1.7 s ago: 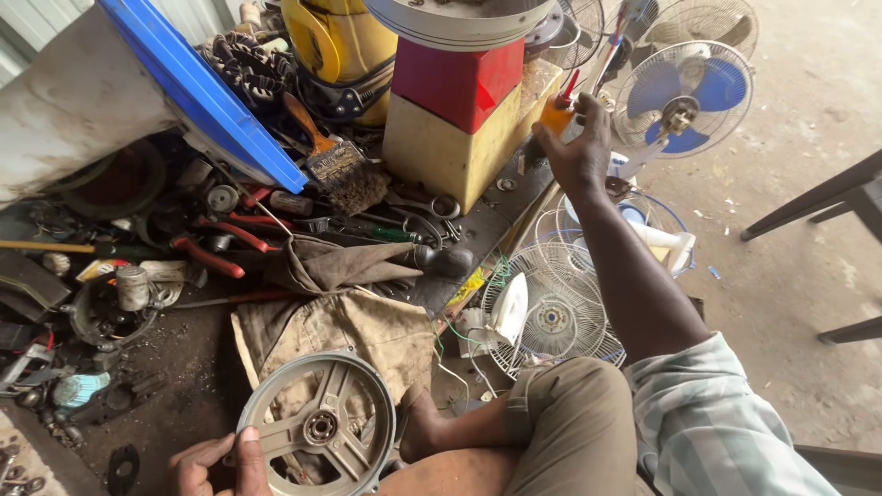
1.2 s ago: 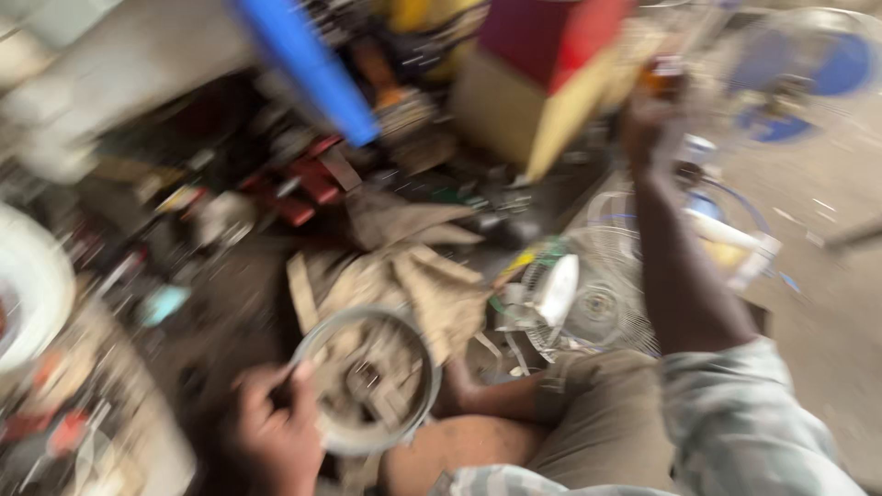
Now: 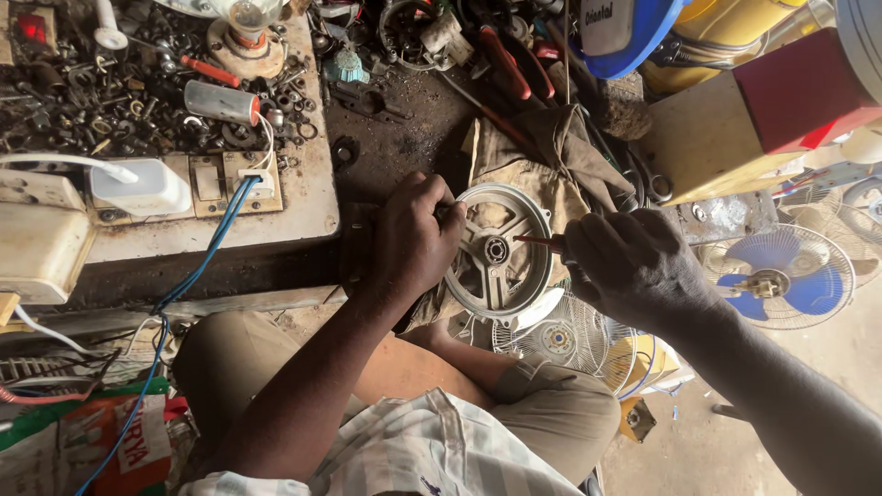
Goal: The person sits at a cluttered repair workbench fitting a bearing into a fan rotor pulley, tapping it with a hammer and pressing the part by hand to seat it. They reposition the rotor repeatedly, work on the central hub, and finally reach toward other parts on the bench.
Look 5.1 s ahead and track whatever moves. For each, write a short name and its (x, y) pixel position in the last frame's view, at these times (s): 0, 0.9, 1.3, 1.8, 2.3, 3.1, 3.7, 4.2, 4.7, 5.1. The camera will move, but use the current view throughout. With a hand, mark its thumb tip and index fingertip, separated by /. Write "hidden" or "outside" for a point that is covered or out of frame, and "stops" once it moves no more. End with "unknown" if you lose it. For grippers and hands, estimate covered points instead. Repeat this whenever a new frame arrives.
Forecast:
round spoked metal fan cover: (496, 251) (495, 250) (494, 251) (494, 251) (493, 251) (493, 250) (493, 250) (493, 250) (482, 253) (475, 252)
orange oil bottle with red nozzle: (565, 247) (552, 245) (545, 245) (542, 251) (548, 265) (544, 250) (558, 253) (550, 249) (685, 276) (799, 234)
right hand: (572, 257)/(578, 243) (563, 265)/(561, 235) (558, 261)/(556, 236) (554, 267)/(550, 244) (552, 272)/(563, 265) (554, 264)/(551, 244) (567, 271)/(569, 256) (551, 258)/(557, 248) (691, 270)/(721, 254) (825, 224)/(861, 219)

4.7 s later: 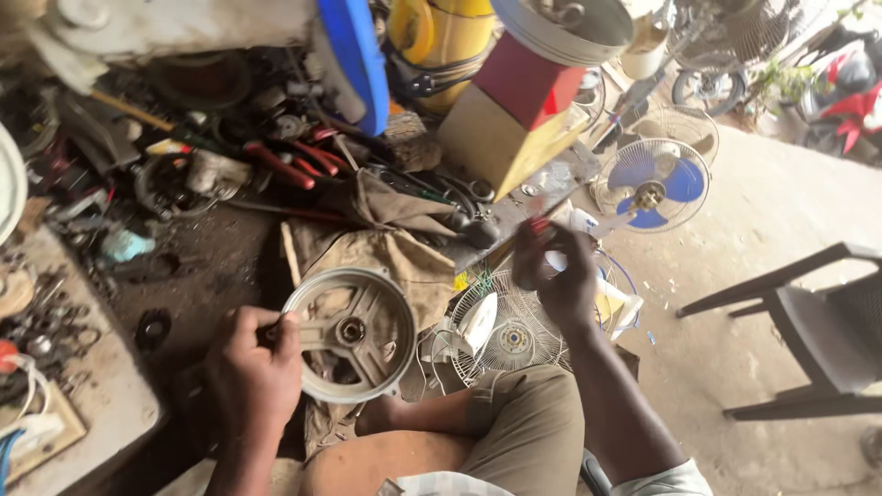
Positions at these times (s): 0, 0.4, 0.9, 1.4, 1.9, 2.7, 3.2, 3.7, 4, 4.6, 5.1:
round spoked metal fan cover: (350, 333) (349, 334) (353, 327) (352, 318) (346, 307) (341, 307) (340, 311) (338, 310) (339, 308) (342, 302) (340, 299)
orange oil bottle with red nozzle: (531, 254) (601, 169) (557, 164) stops
left hand: (294, 314)/(275, 325) (292, 313)/(276, 323) (293, 305)/(275, 315) (289, 300)/(276, 303) (278, 296)/(266, 299) (274, 305)/(263, 306) (274, 307)/(264, 309) (273, 309)/(263, 311) (273, 308)/(262, 310) (299, 257)/(278, 248) (274, 123)/(275, 123)
right hand: (531, 247)/(542, 222) (611, 153)/(631, 137) (517, 205)/(545, 180) (368, 224)/(364, 211) (369, 227)/(367, 220) (368, 235)/(366, 228) (364, 240)/(363, 232) (361, 244)/(362, 237) (359, 246)/(359, 233) (353, 249)/(357, 233) (351, 252)/(362, 242)

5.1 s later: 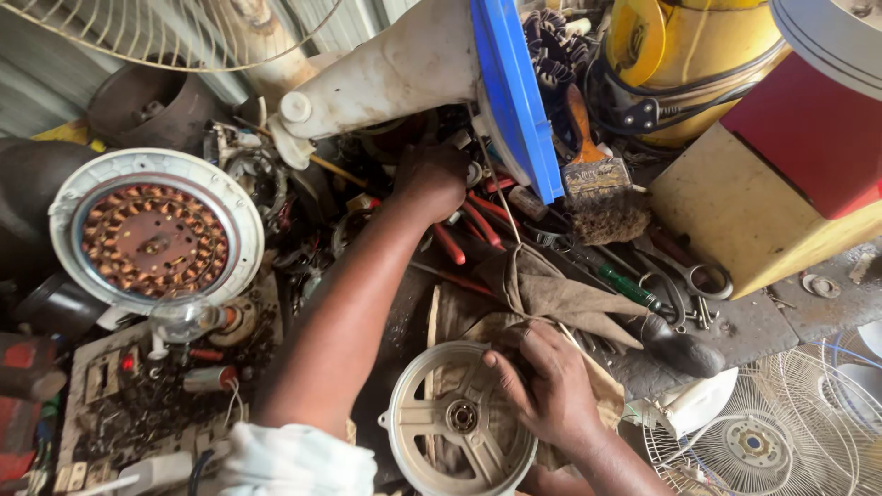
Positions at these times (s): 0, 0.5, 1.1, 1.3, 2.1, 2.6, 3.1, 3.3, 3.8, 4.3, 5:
round spoked metal fan cover: (462, 419) (465, 416) (462, 420) (462, 423) (465, 413) (466, 401) (468, 400) (466, 406) (467, 403) (447, 394) (412, 325)
left hand: (455, 174)/(459, 172) (472, 157)/(458, 156) (458, 154)/(433, 123) (445, 169)/(440, 155) (181, 420)/(169, 367) outside outside outside outside outside (346, 369)/(326, 353)
right hand: (489, 359)/(506, 348) (491, 360)/(499, 343) (491, 359)/(499, 343) (493, 357)/(512, 355) (499, 340)/(507, 330) (494, 333)/(508, 326) (502, 335)/(517, 326) (507, 340)/(520, 333) (499, 346)/(510, 332) (486, 350)/(491, 317) (463, 334)/(492, 313)

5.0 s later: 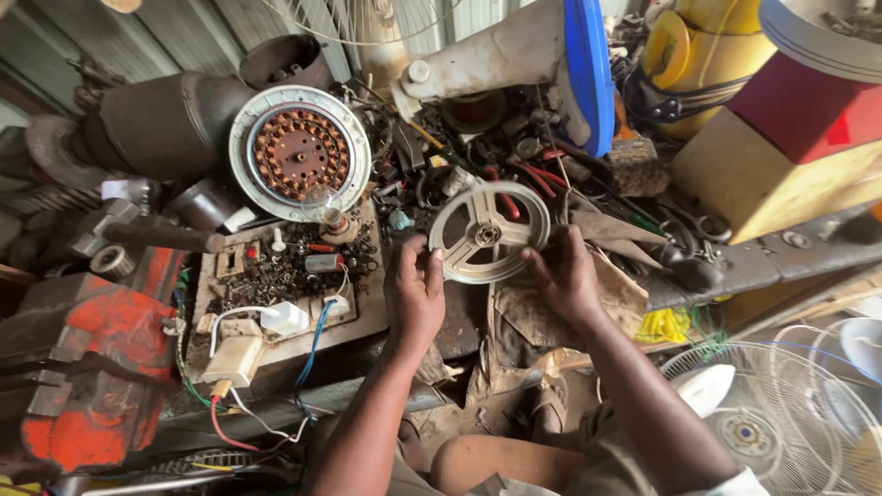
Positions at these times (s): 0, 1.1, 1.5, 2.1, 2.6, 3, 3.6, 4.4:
round spoked metal fan cover: (489, 233) (500, 250) (490, 262) (490, 273) (506, 232) (490, 233) (487, 262) (507, 235)
left hand: (440, 254)/(426, 241) (478, 279)/(479, 277) (456, 271)/(459, 280) (449, 273)/(455, 257) (485, 279)/(482, 268) (457, 269)/(458, 257) (429, 268)/(448, 268) (494, 297)/(485, 297)
right hand: (524, 249)/(546, 237) (536, 248)/(547, 241) (535, 245)/(544, 231) (534, 252)/(539, 238) (550, 241)/(558, 234) (540, 249)/(547, 235) stops

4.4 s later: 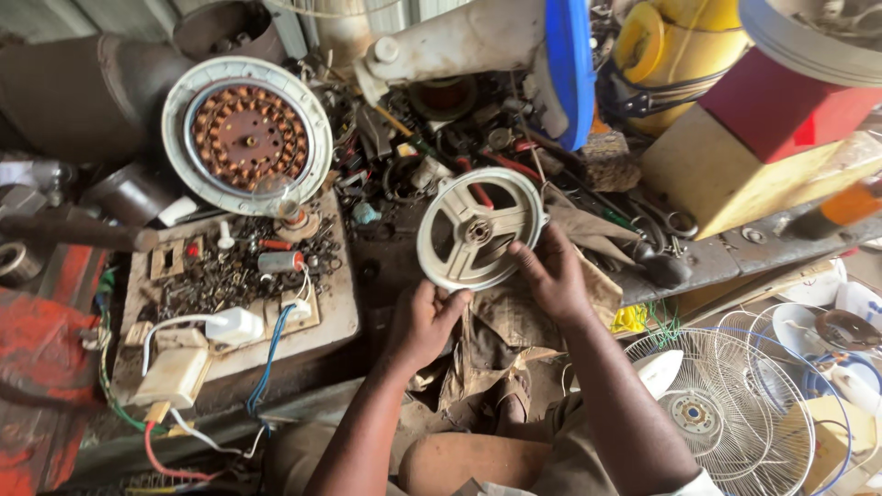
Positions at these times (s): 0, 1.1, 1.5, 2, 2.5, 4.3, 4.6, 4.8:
round spoked metal fan cover: (480, 230) (459, 251) (466, 233) (472, 233) (468, 233) (454, 234) stops
white fan motor housing with copper stator: (247, 135) (247, 135) (247, 135) (247, 135) (247, 135) (247, 135) (260, 141) (266, 156)
left hand: (466, 295)/(456, 295) (412, 273)/(407, 248) (443, 278)/(434, 256) (433, 275)/(431, 255) (428, 276)/(426, 251) (190, 101)/(153, 104) (175, 116)/(198, 151) (195, 130)/(218, 158)
right hand: (513, 247)/(517, 221) (505, 251)/(501, 244) (509, 248)/(504, 233) (507, 248)/(500, 227) (509, 248)/(503, 229) (506, 239)/(513, 220) (536, 261)/(542, 240) (540, 263)/(546, 240)

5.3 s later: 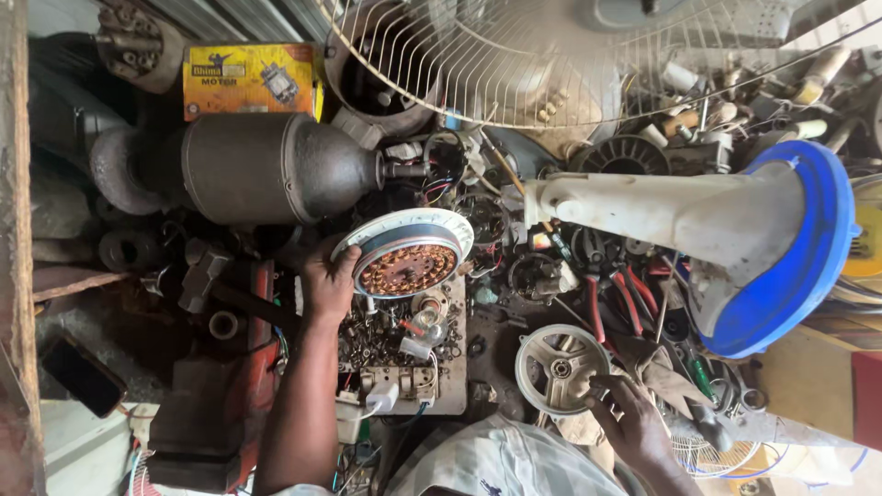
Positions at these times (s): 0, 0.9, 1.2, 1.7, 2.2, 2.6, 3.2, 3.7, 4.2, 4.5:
white fan motor housing with copper stator: (405, 255) (215, 380) (212, 443) (232, 443) (224, 440) (224, 436) (290, 354) (331, 286) (335, 270) (336, 263)
left hand: (357, 243)/(359, 234) (90, 476)/(126, 399) outside/(120, 461) outside/(151, 468) outside/(144, 454) (115, 491)/(156, 431) (198, 397)/(223, 373) (264, 295)/(267, 294) (276, 265)/(278, 268) (272, 253)/(281, 255)
right hand: (590, 403)/(595, 383) (542, 373)/(543, 349) (499, 346)/(497, 323) (466, 268)/(444, 241) (497, 304)/(471, 277) (480, 277)/(464, 255) (547, 356)/(541, 339) (558, 387)/(553, 369) stops

